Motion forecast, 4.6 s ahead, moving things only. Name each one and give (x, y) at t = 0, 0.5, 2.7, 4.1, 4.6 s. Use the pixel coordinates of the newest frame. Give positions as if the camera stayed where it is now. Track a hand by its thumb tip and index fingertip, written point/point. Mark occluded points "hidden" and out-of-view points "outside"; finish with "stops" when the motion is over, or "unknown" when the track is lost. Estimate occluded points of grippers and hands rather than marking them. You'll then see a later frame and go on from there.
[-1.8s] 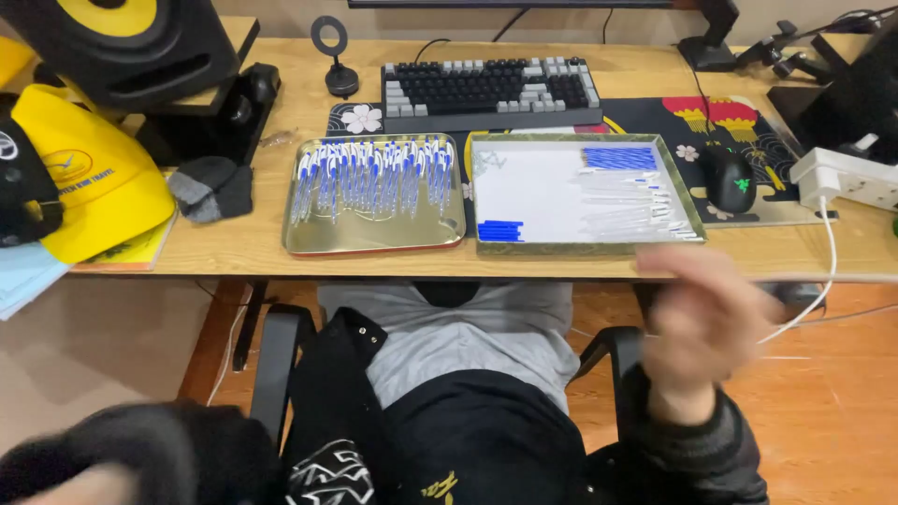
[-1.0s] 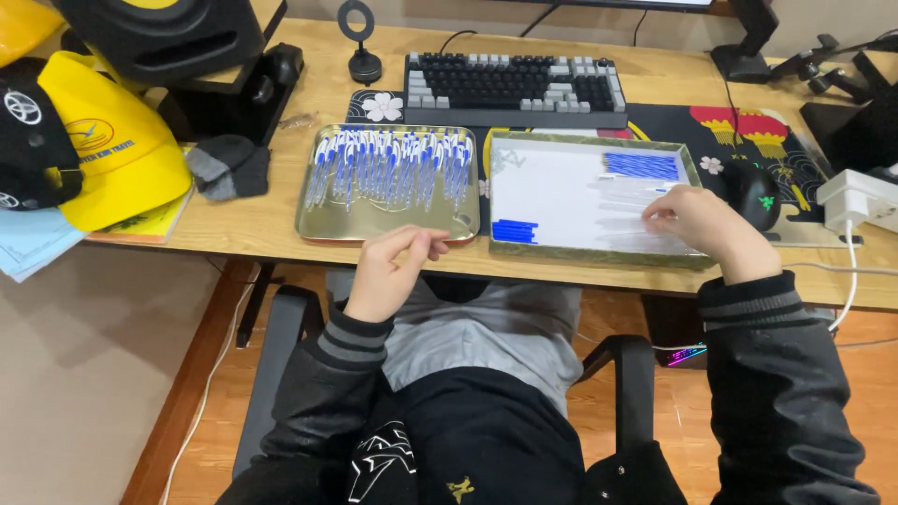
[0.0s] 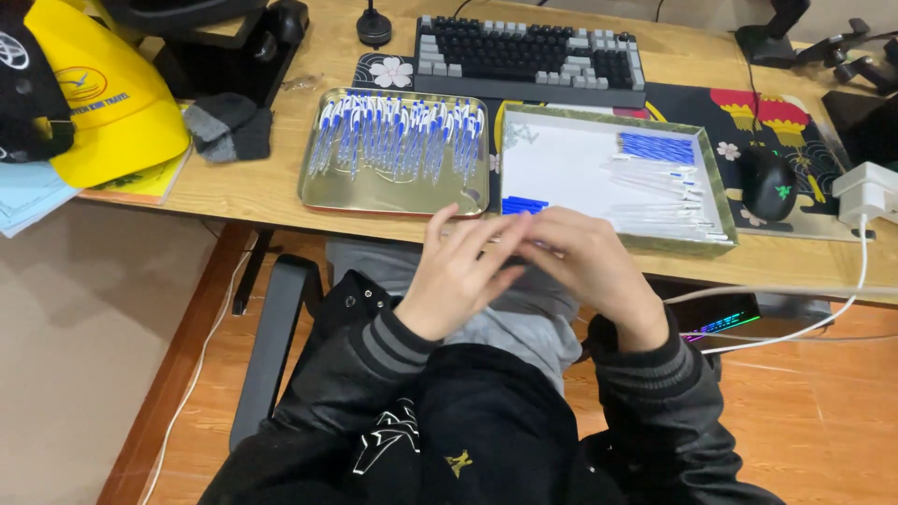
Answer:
clear pen barrel with white clip: (564, 187) (449, 194) (467, 279) (479, 260) (485, 259)
left hand: (519, 261)/(529, 220) (447, 212)/(457, 183) (503, 329)/(506, 256) (510, 258)/(511, 241) (509, 258)/(513, 249)
right hand: (513, 250)/(505, 238) (556, 139)/(552, 129) (641, 307)/(646, 303) (520, 237)/(518, 216) (660, 140)/(659, 150)

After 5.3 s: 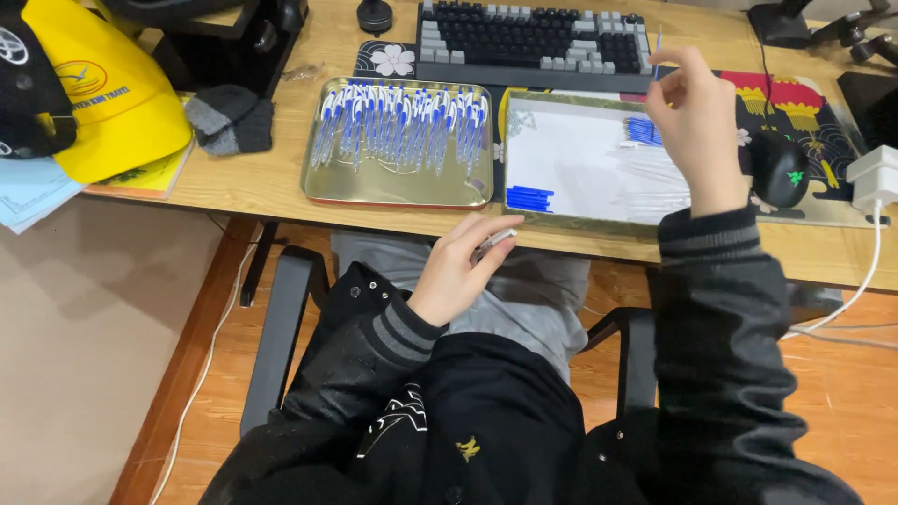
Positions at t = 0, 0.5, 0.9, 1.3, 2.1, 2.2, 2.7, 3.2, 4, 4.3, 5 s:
clear pen barrel with white clip: (483, 247) (472, 249) (475, 250) (466, 244) (462, 240) (461, 242) (470, 247) stops
thin blue ink refill: (657, 63) (563, 219) (557, 201) (513, 222) hidden hidden hidden hidden hidden hidden hidden
blue pen plunger: hidden hidden hidden hidden (524, 190) (525, 175) (531, 229) (522, 226) (525, 229) (523, 225) (537, 238)
left hand: (508, 243)/(521, 221) (503, 237)/(513, 228) (507, 241)/(516, 234) (499, 234)/(503, 222) (496, 231)/(498, 219) (496, 232)/(498, 220) (503, 238)/(511, 229) stops
right hand: (654, 92)/(648, 69) (548, 220)/(540, 213) (541, 207)/(535, 197) (509, 223)/(508, 215) (527, 187)/(525, 180) (528, 183)/(524, 173) (528, 230)/(526, 218) (518, 229)/(515, 209) (522, 224)/(519, 221) (532, 218)/(524, 213) (512, 241)/(513, 227)

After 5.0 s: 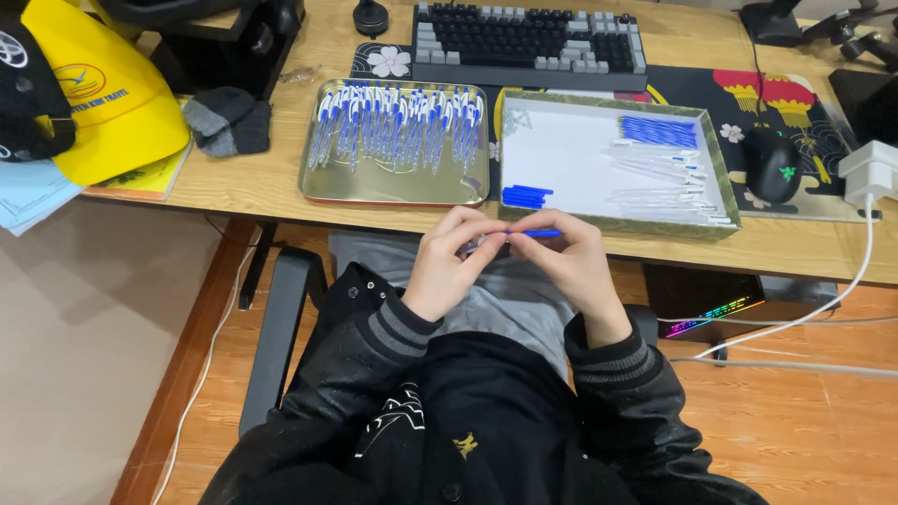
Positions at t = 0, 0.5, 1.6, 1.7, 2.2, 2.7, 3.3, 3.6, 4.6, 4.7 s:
clear pen barrel with white clip: (470, 245) (473, 249) (471, 248) (472, 248) (471, 249) (473, 251) (482, 242) (486, 237) (516, 245) (513, 240)
blue pen plunger: (535, 234) (525, 227) (514, 229) (515, 229) (508, 232) (505, 238) (528, 249) hidden hidden hidden
left hand: (502, 235)/(509, 226) (505, 239)/(508, 227) (504, 239)/(506, 227) (503, 239)/(506, 228) (505, 240)/(506, 226) (514, 245)/(509, 225) (502, 248)/(494, 237) (499, 241)/(502, 227) (520, 249)/(520, 238) (514, 246)/(513, 235)
right hand: (510, 237)/(511, 224) (527, 224)/(523, 217) (511, 229)/(514, 219) (510, 229)/(513, 219) (518, 226)/(518, 223) (514, 229)/(513, 225) (529, 244)/(525, 240) (542, 227)/(525, 223) (579, 253)/(626, 178) (597, 249)/(644, 178)

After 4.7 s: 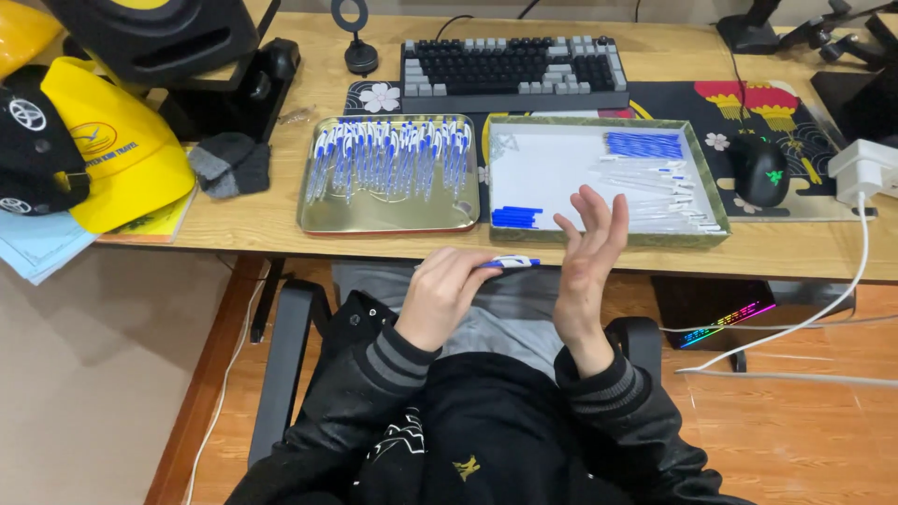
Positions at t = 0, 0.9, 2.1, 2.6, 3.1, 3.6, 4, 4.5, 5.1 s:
clear pen barrel with white clip: (491, 264) (490, 275) (338, 150) (336, 155) (336, 155) (336, 155) (336, 155) hidden hidden
clear pen barrel with white clip: hidden hidden hidden hidden hidden hidden (593, 166) (428, 199) (418, 194)
left hand: (498, 268)/(497, 257) (507, 276)/(506, 265) (385, 161)/(349, 143) (394, 182)/(373, 155) (393, 186)/(393, 171) (470, 214)/(480, 200) (475, 221)/(482, 201) (424, 203)/(441, 201) (416, 208)/(420, 196)
right hand: (575, 266)/(617, 195) (546, 279)/(577, 202) (565, 204)/(557, 195) (634, 177)/(634, 171) (646, 185)/(649, 190) (636, 201)/(641, 190) (593, 188)/(601, 172) (527, 154)/(521, 149) (521, 143)/(511, 146)

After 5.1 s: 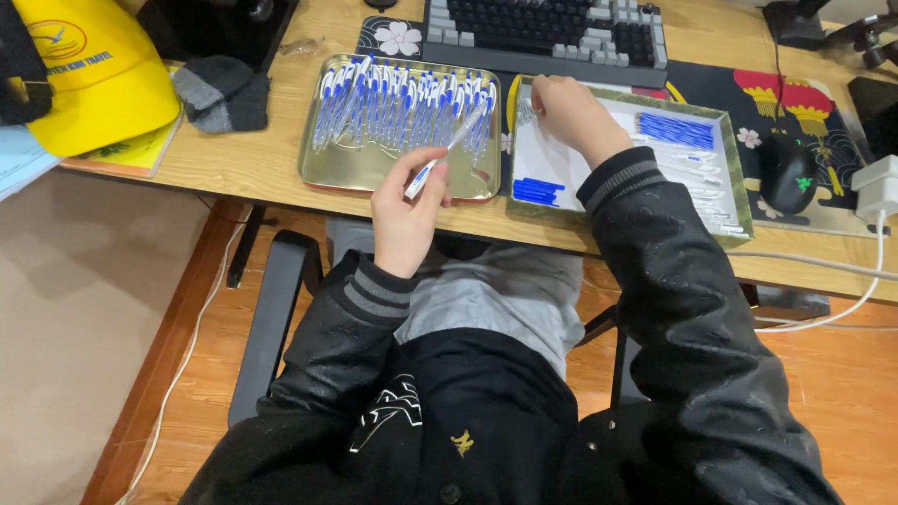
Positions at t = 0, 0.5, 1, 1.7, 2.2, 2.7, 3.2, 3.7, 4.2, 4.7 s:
clear pen barrel with white clip: (445, 151) (447, 180) (489, 237) (480, 227) (483, 227) stops
left hand: (440, 167)/(446, 155) (451, 188)/(449, 171) (513, 238)/(517, 224) (501, 230)/(506, 214) stops
right hand: (550, 109)/(538, 111) (549, 99)/(535, 94) (522, 232)/(524, 222) (516, 229)/(516, 222) (523, 223)/(523, 215) (518, 225)/(513, 214) (683, 104)/(692, 134) (682, 134)/(687, 136) (684, 152)/(687, 168) (676, 143)/(685, 147)

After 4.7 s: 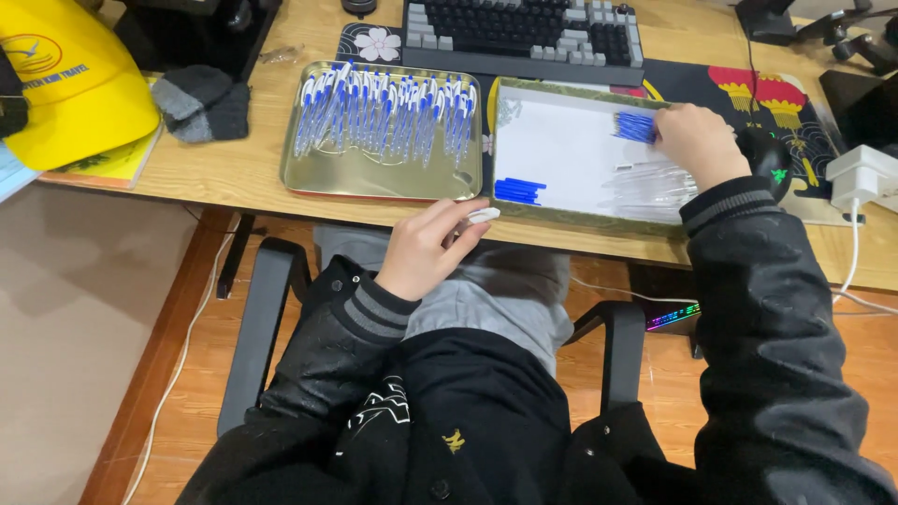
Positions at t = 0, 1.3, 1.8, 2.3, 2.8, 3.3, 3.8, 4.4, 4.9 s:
clear pen barrel with white clip: (466, 220) (461, 232) (461, 246) (455, 237) stops
thin blue ink refill: hidden (600, 209) (559, 214) (499, 221) hidden hidden hidden hidden hidden
blue pen plunger: hidden hidden hidden hidden (517, 179) (520, 174) (518, 175) (519, 164) (492, 211)
left hand: (484, 226)/(486, 205) (487, 232)/(499, 208) (494, 244)/(503, 233) (486, 232)/(493, 221) (487, 229)/(492, 219) stops
right hand: (654, 138)/(663, 142) (570, 196)/(571, 186) (544, 212)/(538, 203) (494, 231)/(490, 206) (513, 181)/(509, 173) (525, 179)/(518, 167) (516, 182)/(514, 171) (514, 168)/(510, 138) (498, 212)/(496, 191)

